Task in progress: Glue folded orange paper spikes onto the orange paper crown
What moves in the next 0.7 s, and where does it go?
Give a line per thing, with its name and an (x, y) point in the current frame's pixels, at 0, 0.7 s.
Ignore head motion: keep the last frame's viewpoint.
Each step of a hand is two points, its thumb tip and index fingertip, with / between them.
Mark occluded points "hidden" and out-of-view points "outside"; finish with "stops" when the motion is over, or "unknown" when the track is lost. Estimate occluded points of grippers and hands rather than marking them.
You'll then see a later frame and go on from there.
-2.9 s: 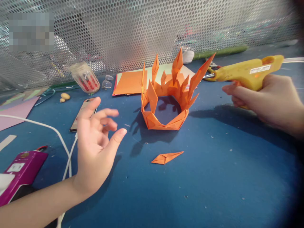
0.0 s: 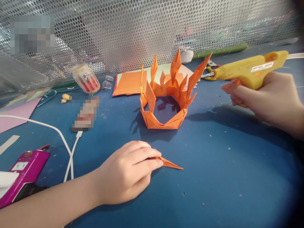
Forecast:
left hand: (150, 163)/(164, 166) (161, 175)/(164, 170)

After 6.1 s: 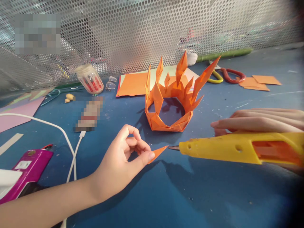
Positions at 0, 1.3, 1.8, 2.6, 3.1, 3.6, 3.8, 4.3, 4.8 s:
yellow hot glue gun: (247, 148) (258, 159) (276, 168) (284, 172) (274, 167) (273, 166) stops
folded orange paper spike: (156, 153) (182, 113) hidden hidden hidden hidden hidden hidden hidden
left hand: (154, 150)/(136, 144) (178, 110)/(178, 116) (163, 119)/(166, 126) (175, 121)/(185, 112) (169, 131)/(183, 109) (169, 131)/(185, 111) (169, 131)/(186, 111) (167, 131)/(182, 111) (164, 130)/(184, 105)
right hand: (243, 139)/(213, 128) (254, 143)/(239, 140) (265, 144)/(256, 146) (291, 157)/(263, 147) (266, 156)/(256, 147) (266, 149)/(256, 146) (266, 146)/(253, 147) stops

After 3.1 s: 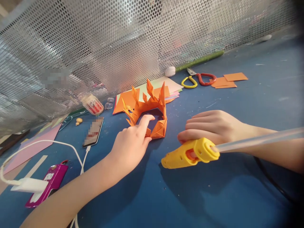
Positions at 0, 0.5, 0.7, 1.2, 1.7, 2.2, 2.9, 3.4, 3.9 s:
orange paper crown: (149, 116) (149, 116) (149, 117) (149, 116) (149, 116) (151, 118) (152, 119) (153, 120) (153, 121)
left hand: (144, 139)/(151, 121) (144, 138)/(152, 122) (143, 138)/(153, 122) (143, 139)/(150, 123) (140, 138)/(151, 118) (140, 140)/(152, 122) (147, 144)/(151, 124) (136, 129)/(145, 124) (132, 137)/(143, 129)
right hand: (185, 147)/(185, 142) (185, 143)/(184, 141) (185, 141)/(183, 142) stops

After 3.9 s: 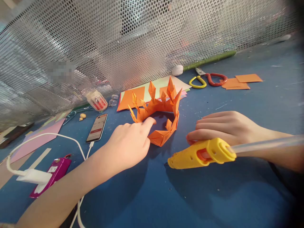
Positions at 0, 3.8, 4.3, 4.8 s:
orange paper crown: (159, 120) (168, 124) (169, 124) (167, 118)
folded orange paper spike: hidden hidden (150, 135) (149, 122)
left hand: (139, 134)/(150, 126) (144, 138)/(152, 140) (148, 142)/(150, 145) (144, 132)/(142, 137)

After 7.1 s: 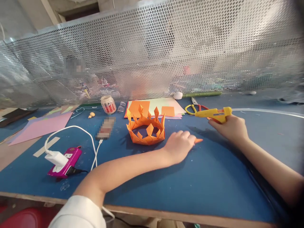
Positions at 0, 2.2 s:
yellow hot glue gun: (215, 114) (186, 147)
folded orange paper spike: (197, 141) (148, 151)
left hand: (195, 147)/(193, 142) (137, 149)/(143, 153)
right hand: (210, 122)/(216, 119) (183, 142)/(178, 142)

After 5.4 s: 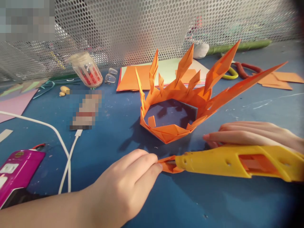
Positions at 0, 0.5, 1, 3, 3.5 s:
yellow hot glue gun: hidden (238, 160) (250, 171) (245, 163) hidden
folded orange paper spike: (169, 165) (167, 165) (170, 164) (171, 164) (170, 172)
left hand: (151, 167)/(160, 170) (152, 168)/(156, 174) (149, 163)/(161, 171) (160, 188)/(165, 180) (167, 179)/(163, 175)

